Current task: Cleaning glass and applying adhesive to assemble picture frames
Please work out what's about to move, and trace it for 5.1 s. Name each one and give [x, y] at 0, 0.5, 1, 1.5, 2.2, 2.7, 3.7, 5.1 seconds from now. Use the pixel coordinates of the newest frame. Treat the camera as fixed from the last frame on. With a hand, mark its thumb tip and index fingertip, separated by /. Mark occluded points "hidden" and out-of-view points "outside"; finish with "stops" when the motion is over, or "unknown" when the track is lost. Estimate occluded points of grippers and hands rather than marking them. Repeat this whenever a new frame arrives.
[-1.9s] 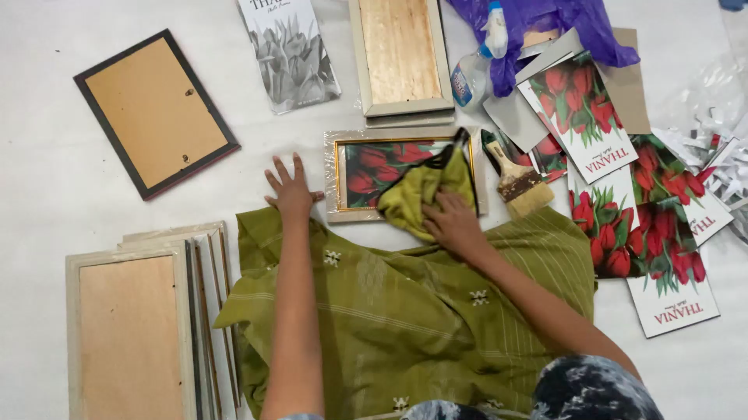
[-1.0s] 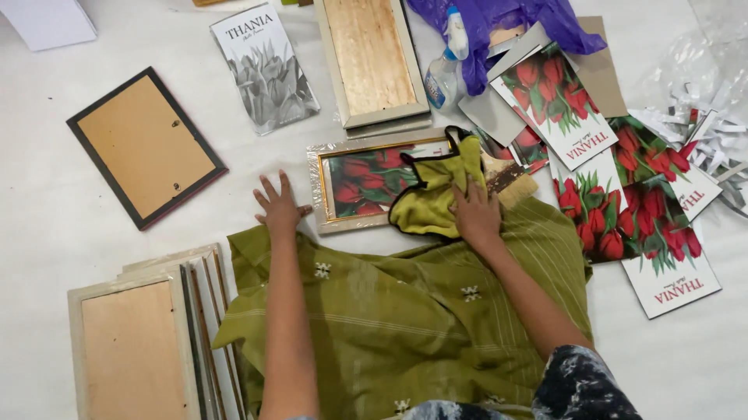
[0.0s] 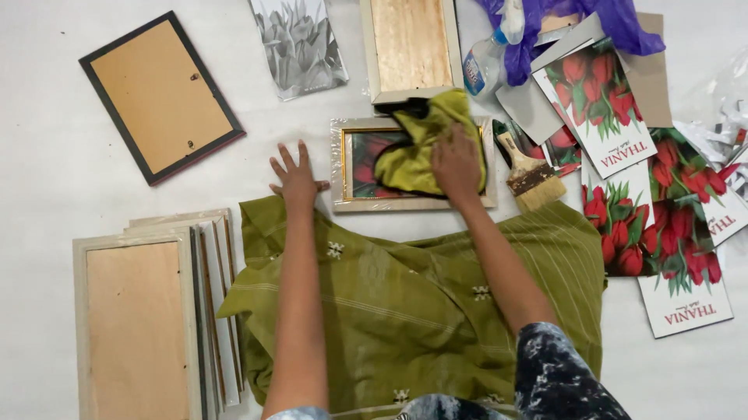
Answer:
yellow-green cloth with black trim: [432, 146] [407, 150] [354, 164] [470, 175] [346, 150] [468, 147] [346, 138] [367, 179]
left hand: [328, 185]/[302, 143] [331, 184]/[303, 143] [309, 186]/[302, 145] [332, 186]/[307, 145] [312, 189]/[301, 145] [333, 186]/[306, 145] [313, 185]/[301, 145] [321, 187]/[308, 147]
right hand: [435, 142]/[440, 133] [390, 154]/[391, 141] [333, 189]/[327, 171] [482, 197]/[487, 184] [350, 157]/[335, 139] [476, 178]/[476, 158] [338, 139]/[335, 120] [339, 201]/[334, 180]

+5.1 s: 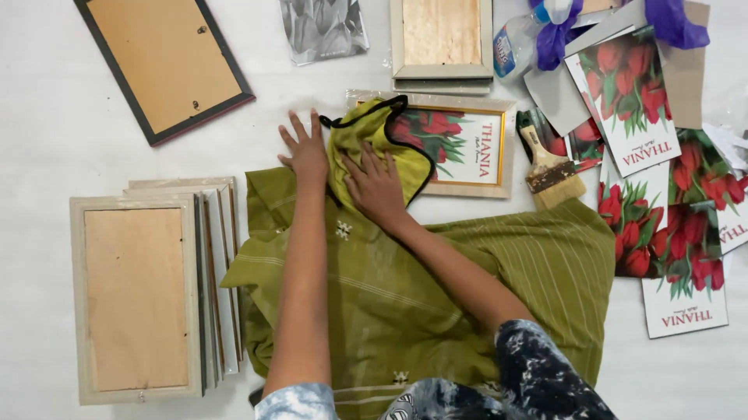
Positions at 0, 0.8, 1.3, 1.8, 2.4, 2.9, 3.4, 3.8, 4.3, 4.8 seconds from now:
yellow-green cloth with black trim: [376, 155] [498, 158] [661, 141] [629, 138] stops
plastic-wrapped gray picture frame with tulip print: [430, 144] [430, 144] [430, 144] [420, 141] [435, 120] [438, 141] [417, 149] [418, 136] [409, 138] [416, 134]
light plywood backing board: hidden hidden hidden hidden hidden [443, 135] [421, 147] [423, 134] [415, 137] [426, 132]
left hand: [325, 157]/[313, 113] [339, 161]/[314, 114] [341, 160]/[318, 124] [359, 133]/[326, 136] [352, 120]/[343, 114] [349, 148]/[353, 124] [351, 143]/[332, 135] [372, 142]/[345, 113] [488, 175]/[496, 160] [494, 170]/[500, 163]
right hand: [345, 176]/[342, 154] [505, 167]/[506, 148] [564, 161]/[573, 148] [490, 151]/[505, 146] [504, 147]/[525, 131] [515, 142]/[517, 139] [515, 145]/[510, 137] [498, 144]/[499, 129] [492, 141]/[487, 133] [508, 133]/[497, 140]

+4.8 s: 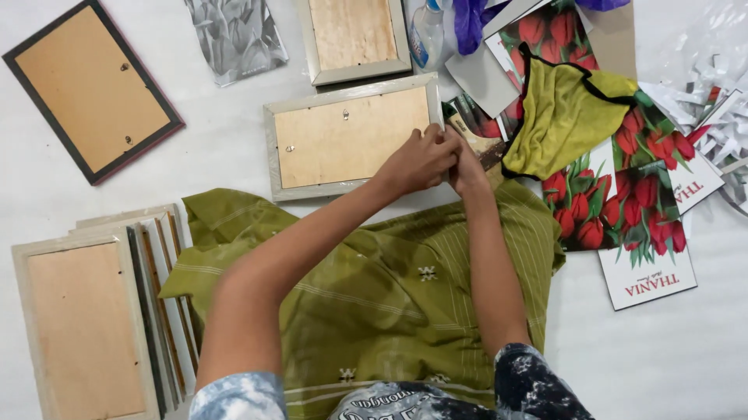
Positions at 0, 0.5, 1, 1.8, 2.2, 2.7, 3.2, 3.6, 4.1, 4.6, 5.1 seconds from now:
light plywood backing board: [353, 135] [349, 128] [231, 78] [186, 98] [184, 95] [183, 106] stops
wide paintbrush with green-tipped handle: [483, 147] [483, 147] [483, 147] [483, 147] [463, 134] [465, 121] [414, 148] [366, 172] [372, 166] [423, 106] [376, 128]
left hand: [438, 161]/[442, 153] [404, 134]/[429, 129] [217, 72]/[188, 46] [206, 145]/[217, 167] [208, 156]/[196, 171] [283, 155]/[273, 166] [264, 165]/[262, 177] [269, 165]/[263, 179] [278, 166]/[265, 178] stops
right hand: [444, 122]/[436, 130] [428, 133]/[432, 131] [431, 131]/[424, 126] [432, 133]/[434, 127] [457, 144]/[475, 125] [472, 104]/[479, 109] [414, 139]/[420, 127] [374, 176]/[374, 157] [385, 160]/[376, 133] [426, 106]/[442, 101] [380, 123]/[388, 102]

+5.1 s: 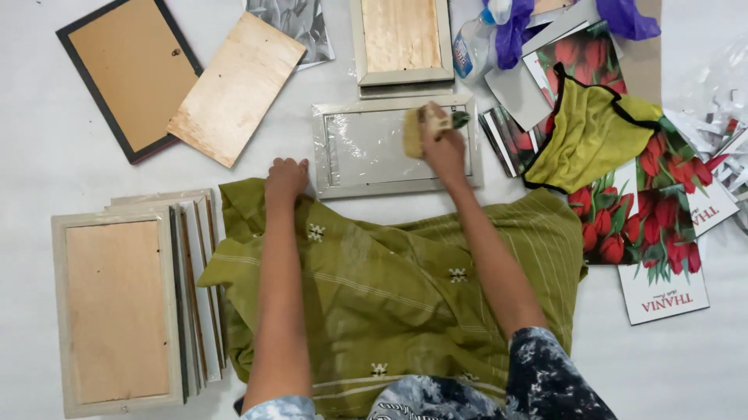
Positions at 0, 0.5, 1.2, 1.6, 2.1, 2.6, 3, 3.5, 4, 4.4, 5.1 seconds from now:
wide paintbrush with green-tipped handle: [430, 126] [366, 112] [409, 116] [402, 120] [389, 110] [466, 109] [494, 98] [510, 161] [477, 161] [452, 153] [408, 183]
right hand: [417, 126]/[426, 108] [355, 112]/[358, 75] [395, 118]/[404, 87] [396, 122]/[401, 98] [382, 115]/[382, 90] [463, 107]/[468, 93] [490, 111]/[493, 86] [496, 154]/[499, 128] [460, 161]/[465, 133] [436, 152]/[438, 122] [398, 180]/[399, 156]

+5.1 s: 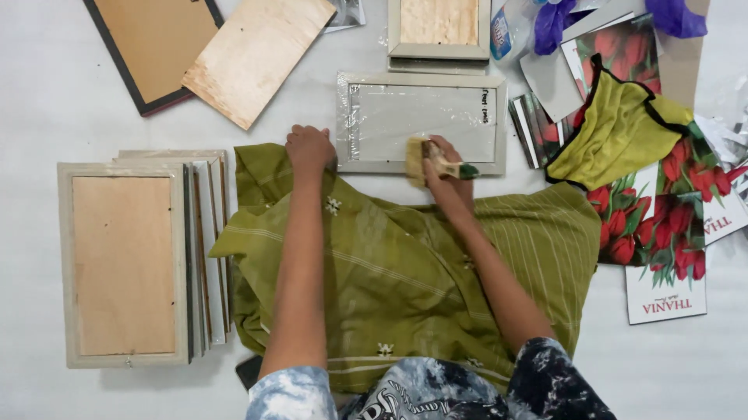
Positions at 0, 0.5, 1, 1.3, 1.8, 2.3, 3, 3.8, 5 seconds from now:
wide paintbrush with green-tipped handle: [436, 165] [436, 173] [342, 187] [363, 147] [395, 108] [336, 74] [345, 81] [455, 108] [528, 146]
right hand: [424, 160]/[428, 134] [431, 169]/[431, 146] [342, 199]/[327, 170] [342, 152]/[343, 127] [381, 110]/[385, 90] [310, 68]/[328, 80] [328, 80]/[330, 48] [434, 105]/[444, 82] [513, 141]/[525, 120]

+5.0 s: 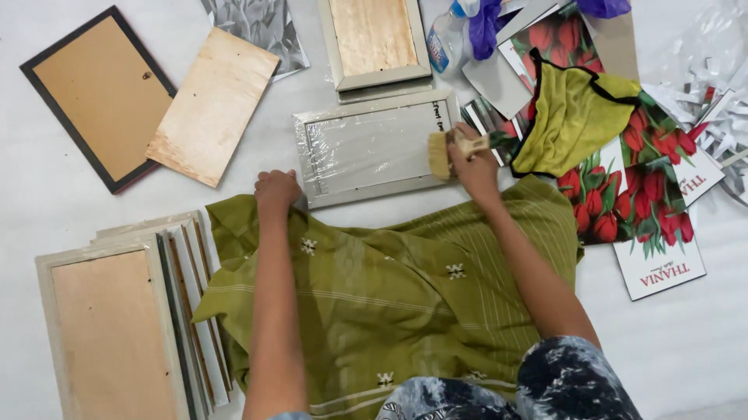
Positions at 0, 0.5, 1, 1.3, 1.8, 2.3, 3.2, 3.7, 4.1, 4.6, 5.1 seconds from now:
wide paintbrush with green-tipped handle: [464, 149] [469, 160] [445, 142] [341, 162] [351, 123] [458, 105] [484, 142] [408, 160] [449, 88] [450, 104] [463, 125]
right hand: [448, 148]/[455, 126] [462, 152]/[462, 129] [430, 134]/[436, 112] [321, 166]/[321, 140] [327, 120]/[335, 94] [447, 99]/[461, 88] [471, 138]/[477, 138] [388, 155]/[391, 130] [441, 97]/[441, 73] [430, 97]/[432, 80] [451, 132]/[459, 120]

